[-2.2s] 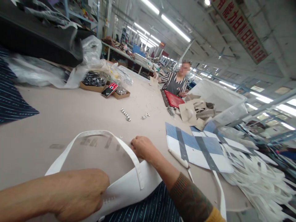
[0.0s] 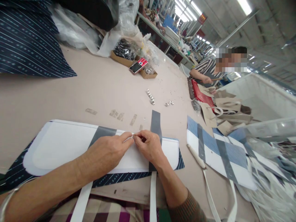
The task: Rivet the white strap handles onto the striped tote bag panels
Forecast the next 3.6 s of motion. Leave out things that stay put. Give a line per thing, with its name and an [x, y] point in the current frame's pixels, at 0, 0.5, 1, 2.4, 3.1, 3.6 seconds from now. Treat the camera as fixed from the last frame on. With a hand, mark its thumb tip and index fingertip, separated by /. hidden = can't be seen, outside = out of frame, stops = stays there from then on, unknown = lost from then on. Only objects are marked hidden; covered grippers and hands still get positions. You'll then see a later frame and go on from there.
white-handled hand tool: [197, 157] [197, 157] hidden [149, 139] [149, 136] [141, 126]
left hand: [119, 146]/[129, 144] [123, 144]/[131, 142] [119, 145]/[134, 140] [122, 145]/[134, 142] [124, 144]/[133, 142] [123, 147]/[130, 144]
right hand: [136, 137]/[133, 138] [135, 137]/[132, 137] [188, 142]/[190, 139] [168, 119]/[163, 127] [163, 120]/[156, 127] [129, 112]/[125, 125]

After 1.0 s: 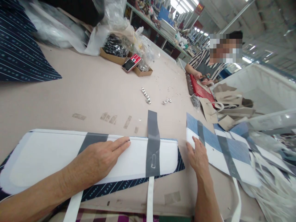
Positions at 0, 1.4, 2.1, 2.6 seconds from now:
white and navy striped bag panel with strap: [95, 159] [87, 158] [90, 157] [91, 158]
white-handled hand tool: hidden [146, 141] [145, 139] [134, 130]
left hand: [111, 151]/[129, 144] [115, 151]/[128, 146] [116, 150]/[127, 146] [116, 152]/[124, 149]
right hand: [187, 142]/[189, 138] [164, 120]/[158, 129] [157, 123]/[149, 131] [116, 117]/[112, 131]

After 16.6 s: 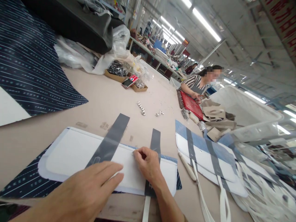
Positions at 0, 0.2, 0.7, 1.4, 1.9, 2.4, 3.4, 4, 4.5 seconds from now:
white-handled hand tool: [186, 166] [186, 166] [186, 166] [186, 166] [186, 166] [188, 169] [149, 154] [148, 150] [148, 151]
left hand: [100, 187]/[121, 178] [122, 162]/[130, 159] [124, 165]/[131, 159] [123, 166]/[131, 158] [122, 164]/[132, 156] [123, 161]/[132, 158] stops
right hand: [138, 153]/[135, 158] [137, 153]/[134, 158] [136, 153]/[135, 160] [136, 152]/[137, 160] [137, 153]/[138, 160] [172, 155]/[171, 153] [168, 140]/[160, 150] [158, 136]/[153, 146] [158, 137]/[153, 147]

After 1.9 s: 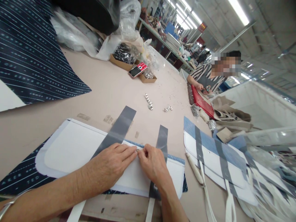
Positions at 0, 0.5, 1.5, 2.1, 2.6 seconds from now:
white-handled hand tool: [195, 169] [197, 173] [156, 154] [156, 150] [156, 151]
right hand: [142, 151]/[144, 159] [180, 156]/[179, 153] [179, 141]/[168, 150] [168, 137]/[161, 147] [169, 138]/[162, 148]

